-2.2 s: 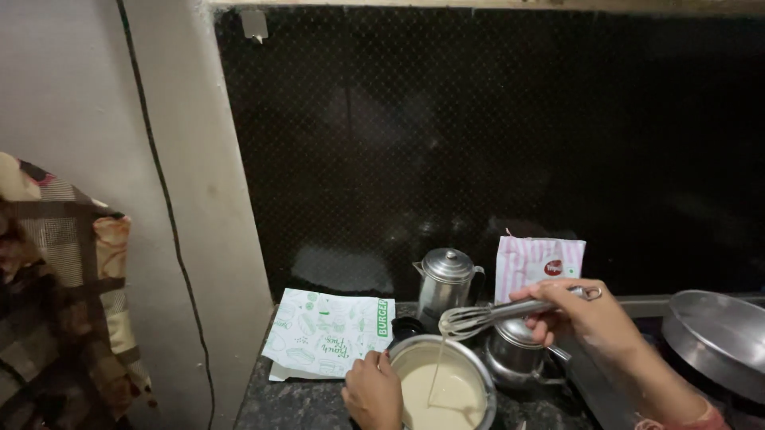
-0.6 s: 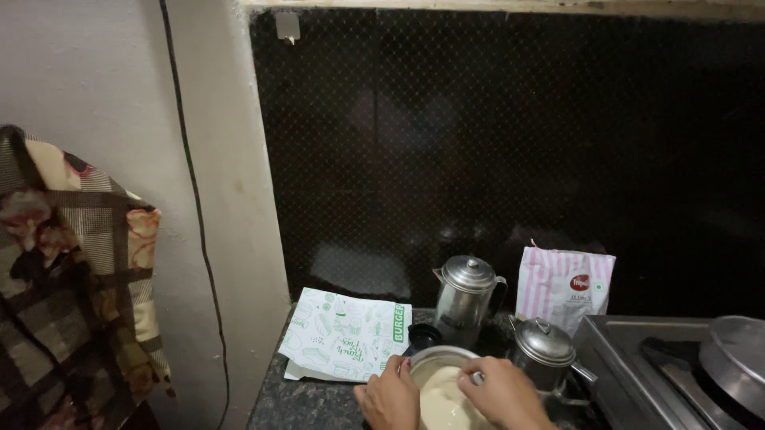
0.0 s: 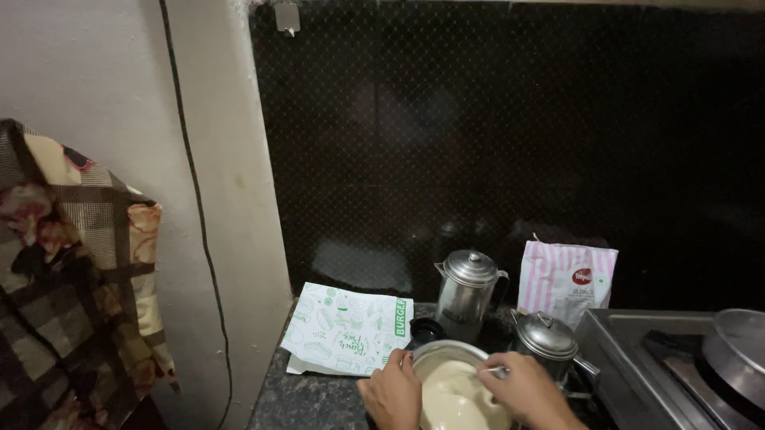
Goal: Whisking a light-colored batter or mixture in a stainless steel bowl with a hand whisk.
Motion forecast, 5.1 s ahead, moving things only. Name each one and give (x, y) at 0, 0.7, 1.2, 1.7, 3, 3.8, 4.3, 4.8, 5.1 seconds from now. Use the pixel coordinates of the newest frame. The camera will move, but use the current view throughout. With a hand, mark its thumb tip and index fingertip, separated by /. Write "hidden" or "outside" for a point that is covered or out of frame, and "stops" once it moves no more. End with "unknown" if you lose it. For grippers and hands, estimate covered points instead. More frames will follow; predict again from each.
steel hand whisk: (493, 385) (509, 381) (491, 377) (496, 384) (485, 418) (495, 420) (503, 421) (484, 422) (476, 380)
right hand: (472, 370)/(474, 371) (496, 368)/(502, 368) (487, 365)/(485, 367) (516, 367)/(503, 376) (503, 390)/(489, 398) (517, 389)/(500, 399) (520, 387)/(505, 399) (484, 400)/(482, 412) (472, 378)/(473, 380)

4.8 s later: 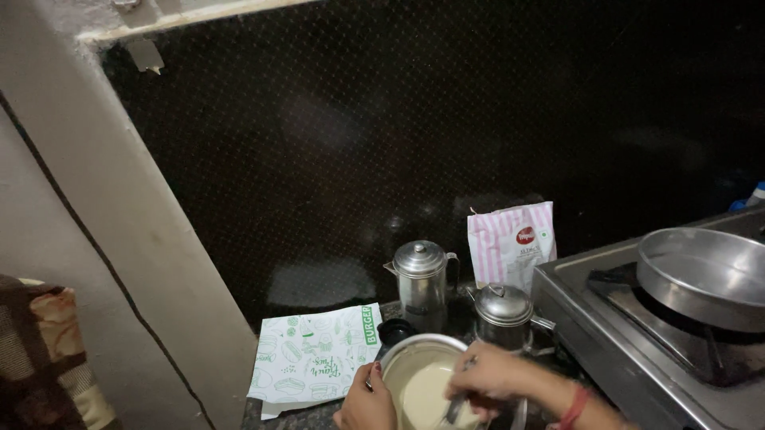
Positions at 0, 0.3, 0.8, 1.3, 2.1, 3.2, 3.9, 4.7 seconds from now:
steel hand whisk: (455, 404) (440, 365) (439, 361) (454, 357) (424, 393) (424, 375) (447, 380) (480, 329)
left hand: (377, 368)/(375, 367) (377, 367)/(378, 366) (378, 366)/(377, 367) (378, 370)/(378, 370) (379, 367)/(379, 367) (374, 355)/(375, 358) (375, 352)/(375, 355) (383, 350)/(383, 353)
right hand: (451, 383)/(452, 395) (435, 365)/(438, 366) (431, 358)/(436, 359) (444, 360)/(452, 360) (414, 406)/(419, 400) (429, 364)/(428, 368) (447, 361)/(443, 372) (474, 313)/(479, 318)

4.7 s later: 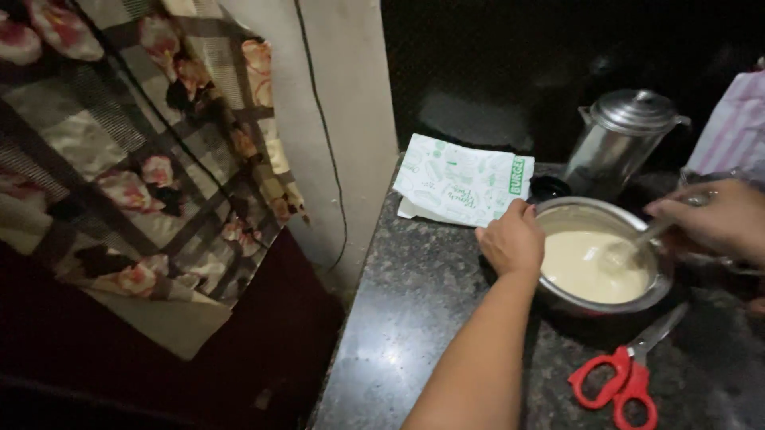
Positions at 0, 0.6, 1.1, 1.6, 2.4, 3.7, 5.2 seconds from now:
steel hand whisk: (651, 232) (609, 224) (623, 227) (646, 238) (585, 268) outside (655, 226)
right hand: (656, 212)/(655, 220) (605, 215)/(605, 221) (611, 213)/(614, 222) (638, 230)/(642, 239) (574, 261)/(568, 265) outside/(748, 145) (693, 214)/(649, 223)

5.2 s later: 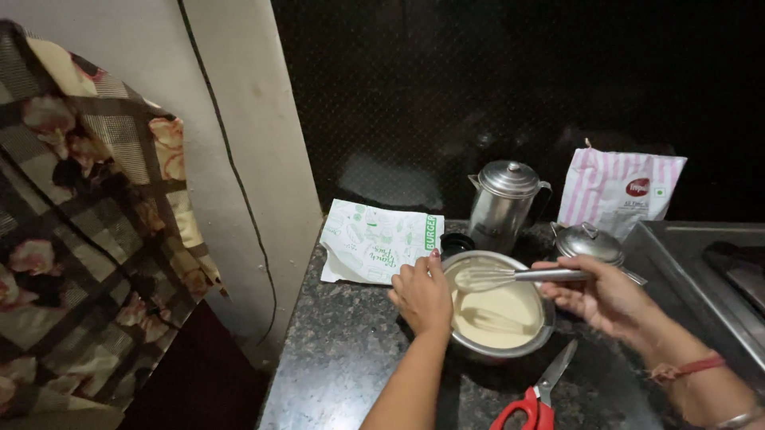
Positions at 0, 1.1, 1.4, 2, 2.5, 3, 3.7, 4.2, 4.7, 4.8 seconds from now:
steel hand whisk: (532, 275) (540, 288) (534, 309) stops
small black measuring cup: (457, 245) (457, 245) (457, 245) (479, 248) (466, 248) (462, 252) (466, 238) (474, 244) stops
left hand: (435, 257)/(430, 263) (493, 217)/(463, 194) (485, 225)/(456, 206) (458, 244)/(444, 234) (458, 265)/(441, 248) (443, 267)/(434, 247) (428, 253)/(434, 236) (433, 258)/(442, 243) stops
right hand: (567, 259)/(538, 268) (555, 259)/(560, 261) (530, 245)/(540, 244) (491, 261)/(492, 234) (469, 259)/(464, 268) (472, 254)/(487, 277) (489, 238)/(483, 244) (489, 247)/(484, 244) stops

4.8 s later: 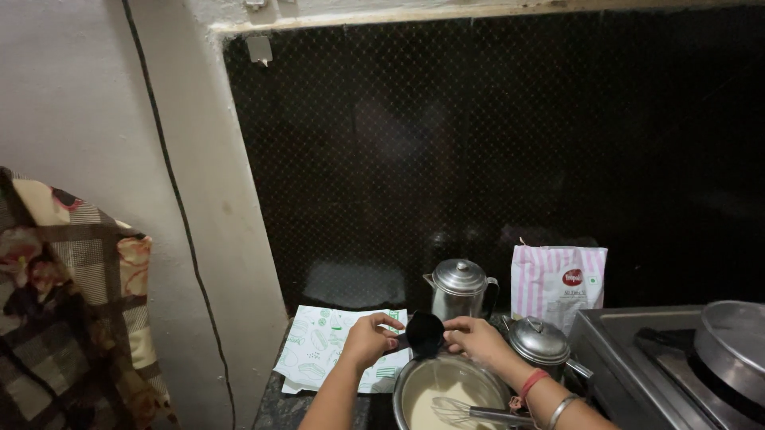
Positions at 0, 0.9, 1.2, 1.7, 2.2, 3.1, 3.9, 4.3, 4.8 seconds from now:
steel hand whisk: (480, 412) (480, 412) (480, 412) (465, 379) (436, 365) (465, 375) (421, 347) (458, 344) (465, 352)
left hand: (391, 346)/(400, 329) (404, 347)/(400, 351) (417, 339)/(405, 344) (410, 337)/(402, 347) (406, 341)/(401, 351) stops
right hand: (449, 335)/(445, 327) (447, 349)/(441, 345) (451, 357)/(451, 338) (485, 399)/(485, 384) (443, 355)/(442, 362) (464, 376)/(472, 383) (431, 345)/(432, 347) (467, 342)/(475, 349) (474, 358)/(480, 364)

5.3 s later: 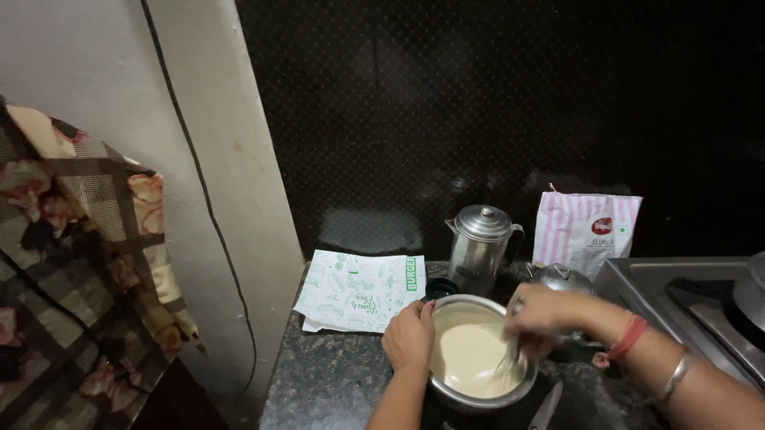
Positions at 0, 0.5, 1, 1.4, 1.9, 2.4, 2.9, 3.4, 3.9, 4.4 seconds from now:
steel hand whisk: (513, 340) (495, 349) (478, 349) (462, 333) (470, 323) (479, 314) (490, 312) (502, 309) (497, 345) (496, 350)
right hand: (499, 337)/(502, 347) (481, 338)/(481, 350) (467, 337)/(464, 347) (468, 323)/(462, 326) (474, 311)/(471, 317) (480, 310)/(480, 314) (492, 308)/(492, 313) (514, 296)/(503, 304) (501, 329)/(492, 341) (513, 330)/(499, 337)

